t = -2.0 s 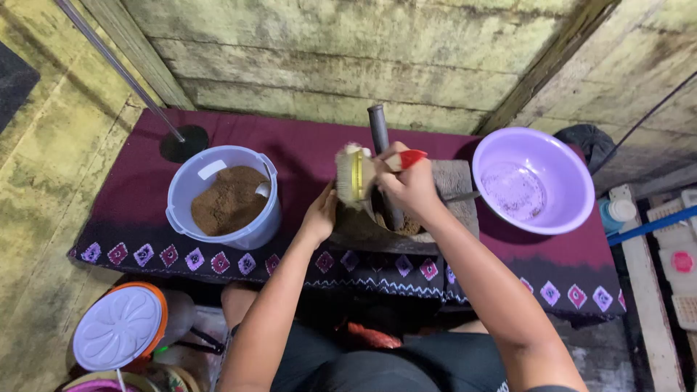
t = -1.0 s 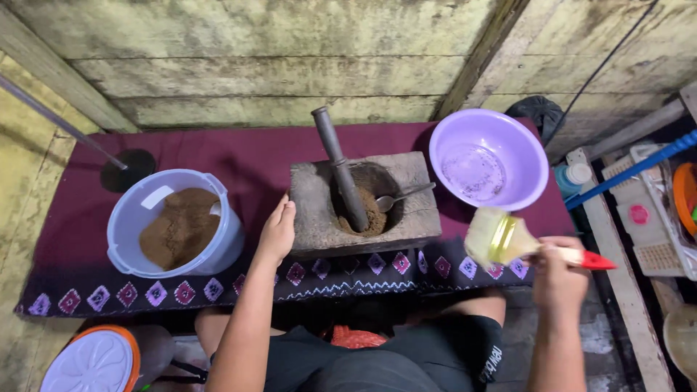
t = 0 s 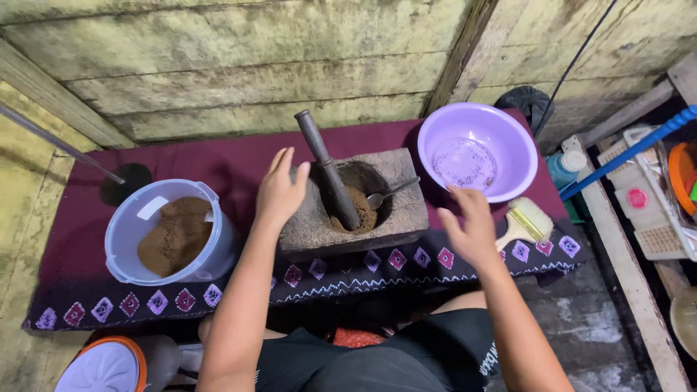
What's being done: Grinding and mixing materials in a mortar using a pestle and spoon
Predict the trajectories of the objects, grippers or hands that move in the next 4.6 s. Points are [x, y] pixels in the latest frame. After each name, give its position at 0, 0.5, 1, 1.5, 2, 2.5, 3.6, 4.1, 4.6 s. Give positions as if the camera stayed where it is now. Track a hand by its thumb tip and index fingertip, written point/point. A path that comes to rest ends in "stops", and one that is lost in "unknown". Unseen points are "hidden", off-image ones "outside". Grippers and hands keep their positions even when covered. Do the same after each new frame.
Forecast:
dark grey pestle: [328, 169] [324, 167] [297, 153] [324, 186] [332, 193] [324, 200] [324, 202] [328, 206] [334, 209]
metal spoon: [390, 193] [387, 197] [368, 203] [380, 189] [378, 185] [385, 194] [372, 174] stops
left hand: [306, 166]/[292, 149] [322, 141]/[321, 145] [282, 126]/[283, 110] [331, 150]/[326, 167] [349, 167]/[348, 187] [347, 178]/[336, 205] [341, 178]/[330, 207] [345, 185]/[335, 211] [348, 183]/[337, 209]
right hand: [443, 211]/[445, 185] [387, 193]/[389, 196] [377, 201]/[379, 202] [388, 188]/[381, 186] [388, 186]/[383, 184] [394, 183]/[393, 183] [382, 167]/[382, 174] stops

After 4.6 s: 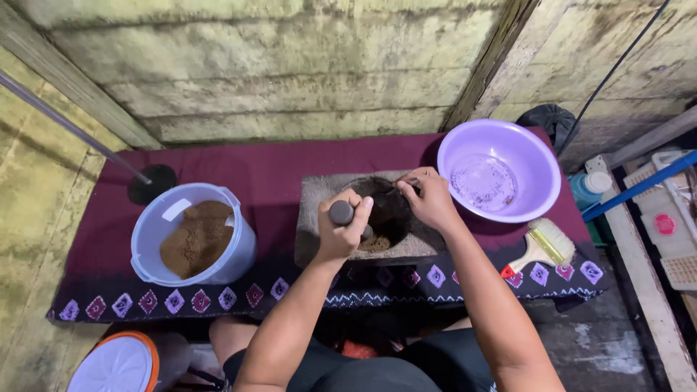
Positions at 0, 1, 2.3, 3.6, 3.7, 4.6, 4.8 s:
left hand: [368, 197]/[355, 223] [363, 190]/[361, 212] [356, 189]/[350, 208] [364, 202]/[346, 224] [366, 203]/[357, 222] [372, 213]/[358, 236] [375, 207]/[365, 224]

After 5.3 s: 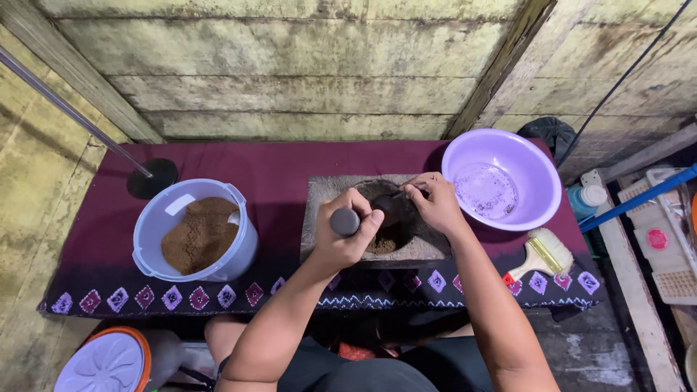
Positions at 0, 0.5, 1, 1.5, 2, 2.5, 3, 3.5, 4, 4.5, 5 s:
dark grey pestle: [353, 222] [350, 220] [356, 232] [344, 225] [346, 229] [342, 229] [339, 237] [337, 235] [342, 222] [347, 207] [368, 209]
metal spoon: [395, 195] [396, 195] [397, 195] [393, 199] [390, 205] [392, 226] [378, 195] [400, 224] [396, 223] [400, 226] [411, 206]
left hand: [380, 210]/[367, 225] [367, 194]/[357, 217] [373, 214]/[359, 237] [356, 203]/[353, 222] [359, 208]/[353, 227] [354, 210]/[348, 229] [345, 218]/[339, 239] [349, 219]/[339, 238] [355, 202]/[349, 221] [357, 176]/[357, 191] [384, 188]/[379, 202]
right hand: [407, 187]/[404, 189] [406, 187]/[406, 190] [408, 186]/[405, 190] [401, 196]/[400, 198] [400, 203]/[395, 203] [398, 225]/[401, 229] [382, 190]/[379, 193] [406, 225]/[406, 227] [397, 219]/[397, 220] [404, 222]/[401, 225] [417, 202]/[408, 200]

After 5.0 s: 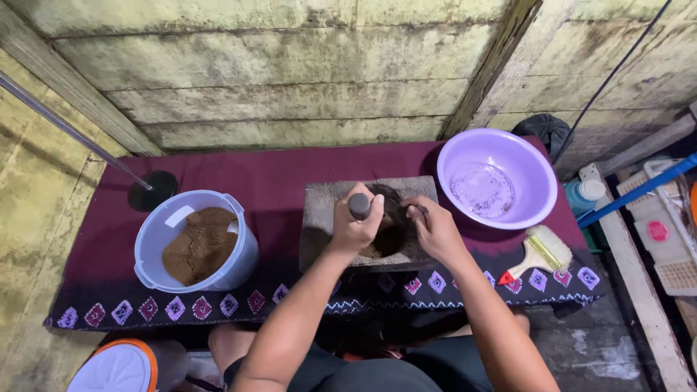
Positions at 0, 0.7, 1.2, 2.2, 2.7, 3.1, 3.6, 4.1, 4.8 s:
dark grey pestle: [363, 216] [352, 221] [354, 222] [352, 220] [353, 216] [352, 218] [355, 227] stops
left hand: [378, 195]/[373, 209] [363, 193]/[362, 213] [366, 199]/[360, 206] [364, 194]/[359, 215] [365, 187]/[363, 203] [366, 190]/[363, 202] [373, 205]/[367, 212] [367, 206]/[358, 211] [363, 202]/[359, 218]

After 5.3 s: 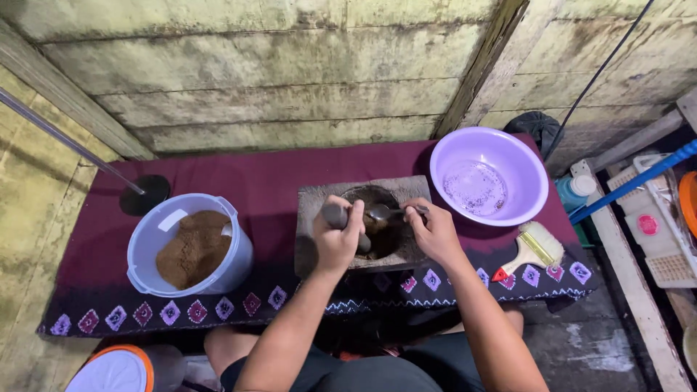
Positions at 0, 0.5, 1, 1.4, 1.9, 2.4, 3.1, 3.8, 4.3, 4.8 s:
dark grey pestle: [347, 229] [347, 227] [346, 225] [343, 229] [346, 234] [350, 228] [344, 228] [348, 225] [346, 227] [350, 210]
left hand: [359, 202]/[354, 219] [356, 200]/[348, 211] [359, 203]/[350, 209] [355, 213]/[348, 233] [361, 209]/[356, 232] [359, 196]/[354, 219] [364, 206]/[349, 217] [367, 203]/[349, 193] [363, 207]/[355, 212] [369, 196]/[364, 201]

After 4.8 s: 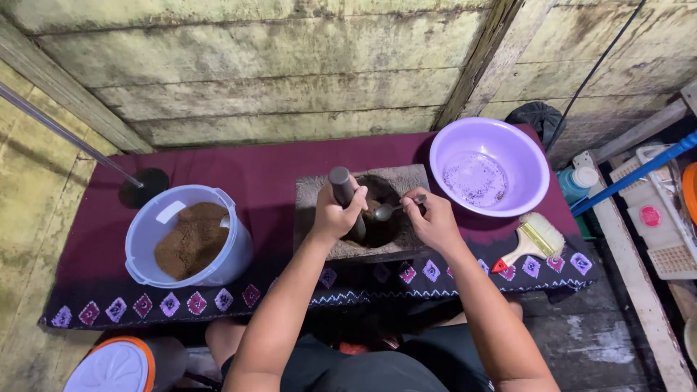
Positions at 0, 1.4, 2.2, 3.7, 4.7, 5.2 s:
dark grey pestle: [348, 201] [319, 228] [320, 228] [320, 226] [340, 214] [350, 215]
metal spoon: [396, 208] [373, 199] [389, 207] [392, 199] [395, 201] [399, 194]
left hand: [367, 187]/[363, 192] [334, 217]/[327, 225] [332, 216]/[325, 224] [325, 207]/[324, 215] [362, 189]/[359, 197] [363, 190]/[358, 211]
right hand: [406, 199]/[402, 202] [383, 193]/[382, 198] [393, 206]/[400, 209] [403, 198]/[398, 197] [408, 192]/[401, 195] [417, 188]/[409, 192]

